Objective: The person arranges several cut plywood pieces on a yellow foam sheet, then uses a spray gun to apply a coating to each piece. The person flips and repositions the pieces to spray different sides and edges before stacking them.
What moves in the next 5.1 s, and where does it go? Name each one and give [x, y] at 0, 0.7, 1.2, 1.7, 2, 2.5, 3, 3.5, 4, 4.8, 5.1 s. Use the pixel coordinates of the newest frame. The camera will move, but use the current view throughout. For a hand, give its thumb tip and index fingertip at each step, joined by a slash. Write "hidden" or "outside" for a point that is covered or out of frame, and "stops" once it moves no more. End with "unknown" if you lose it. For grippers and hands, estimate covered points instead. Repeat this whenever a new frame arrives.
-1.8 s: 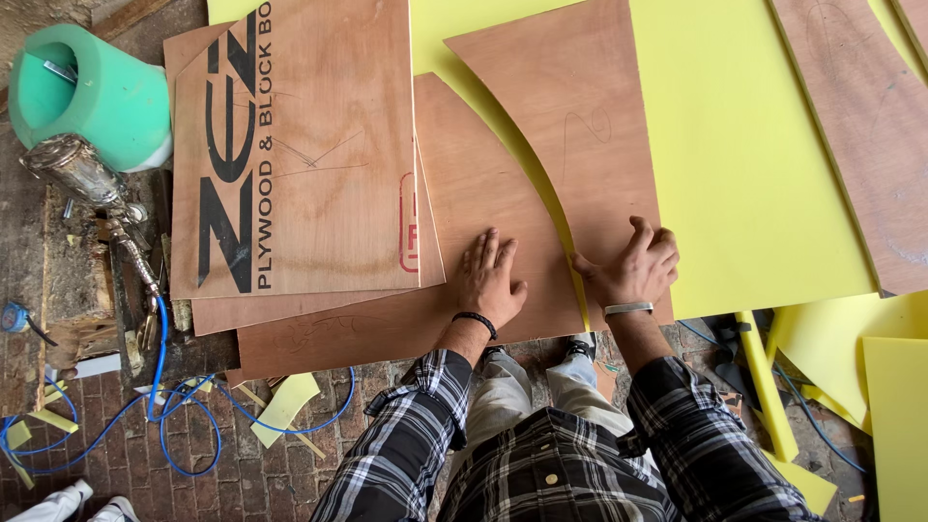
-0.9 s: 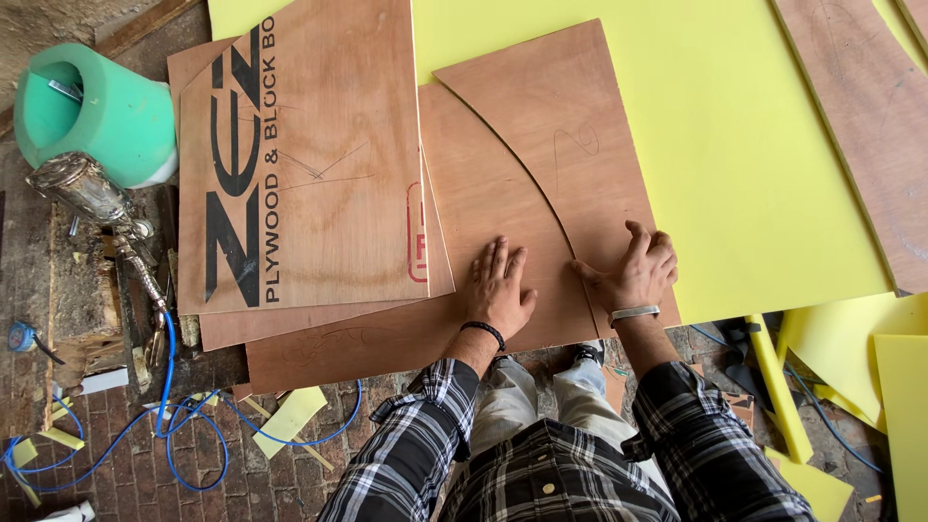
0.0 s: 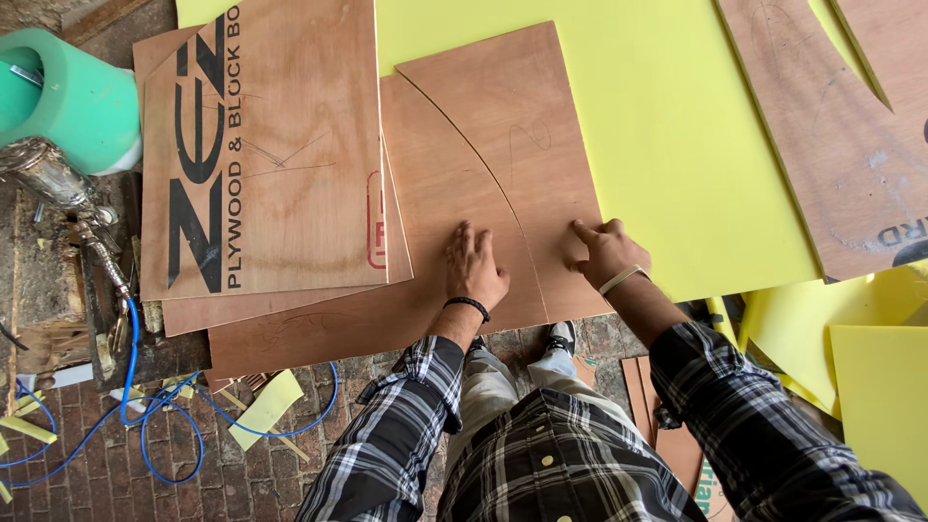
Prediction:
curved plywood piece printed BOARD: [838, 152] [838, 152] [832, 167] [800, 156] [809, 155] [778, 129] [756, 139] [760, 161] [613, 173] [638, 228] [778, 430]
left hand: [499, 270]/[484, 229] [531, 258]/[518, 207] [523, 254]/[510, 187] [685, 265]/[677, 258] [728, 278]/[718, 274] [855, 291]/[832, 269] [820, 276]/[791, 273] [761, 278]/[754, 271] [569, 282]/[570, 278] [604, 313]/[607, 310] [697, 426]/[699, 425]
right hand: [570, 269]/[576, 219] [587, 251]/[597, 227] [857, 278]/[851, 279] [749, 271]/[737, 270] [736, 273]/[738, 276] [729, 289]/[740, 250] [719, 290]/[734, 246] [744, 280]/[742, 281] [641, 291]/[641, 276] [616, 361]/[618, 334] [687, 495]/[697, 484]

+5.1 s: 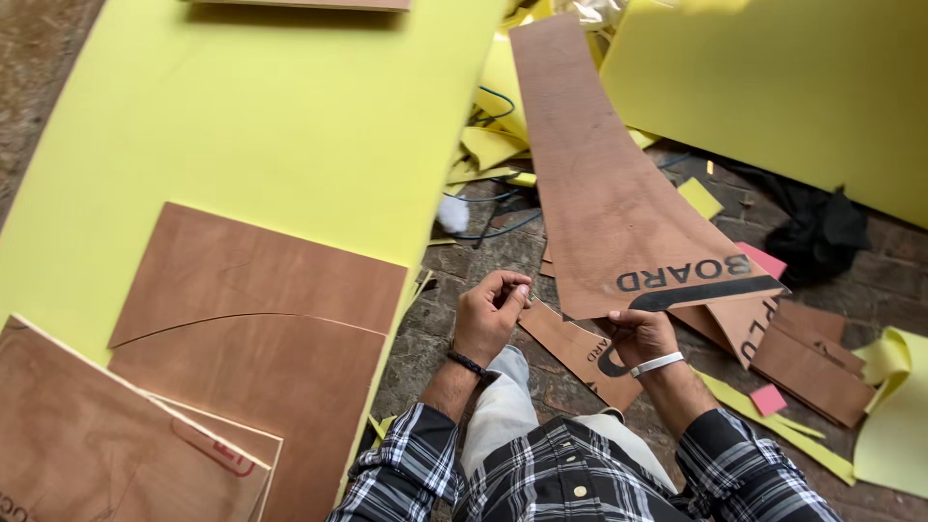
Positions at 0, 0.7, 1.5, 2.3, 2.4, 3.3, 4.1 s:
curved plywood piece printed BOARD: [616, 203] [893, 328] [790, 280] [790, 280] [790, 280] hidden hidden
curved plywood piece printed ARD: [583, 352] [583, 352] [615, 331] [616, 248] [590, 257] [320, 149] [235, 201]
left hand: [523, 285]/[526, 281] [662, 351]/[664, 345] [699, 255]/[695, 249] [603, 331]/[607, 285] [565, 323]/[572, 289] [308, 241]/[307, 239] [354, 313]/[358, 309]
right hand: [615, 309]/[614, 295] [871, 371]/[871, 356] [635, 332]/[663, 355] [688, 260]/[680, 263] [658, 256]/[643, 259] [398, 157]/[402, 133] [338, 252]/[300, 223]

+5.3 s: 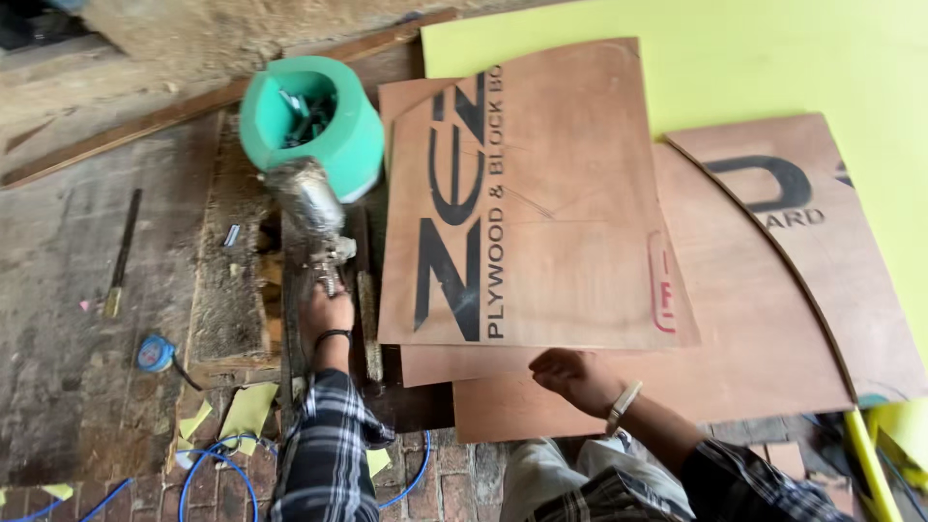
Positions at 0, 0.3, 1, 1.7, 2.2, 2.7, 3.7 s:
metal spray gun: [319, 235] [512, 202] outside outside outside outside [489, 321]
blue air hose: [218, 457] [291, 421] [828, 416] [851, 472] [852, 501] outside [358, 505]
left hand: [339, 284]/[333, 295] [481, 301]/[471, 283] [826, 425]/[820, 433] [849, 481]/[847, 470] [850, 508]/[853, 499] outside/[875, 505] [479, 350]/[457, 339]
right hand: [541, 381]/[535, 370] [541, 330]/[550, 299] [872, 229]/[876, 226] outside outside outside [470, 337]/[469, 292]

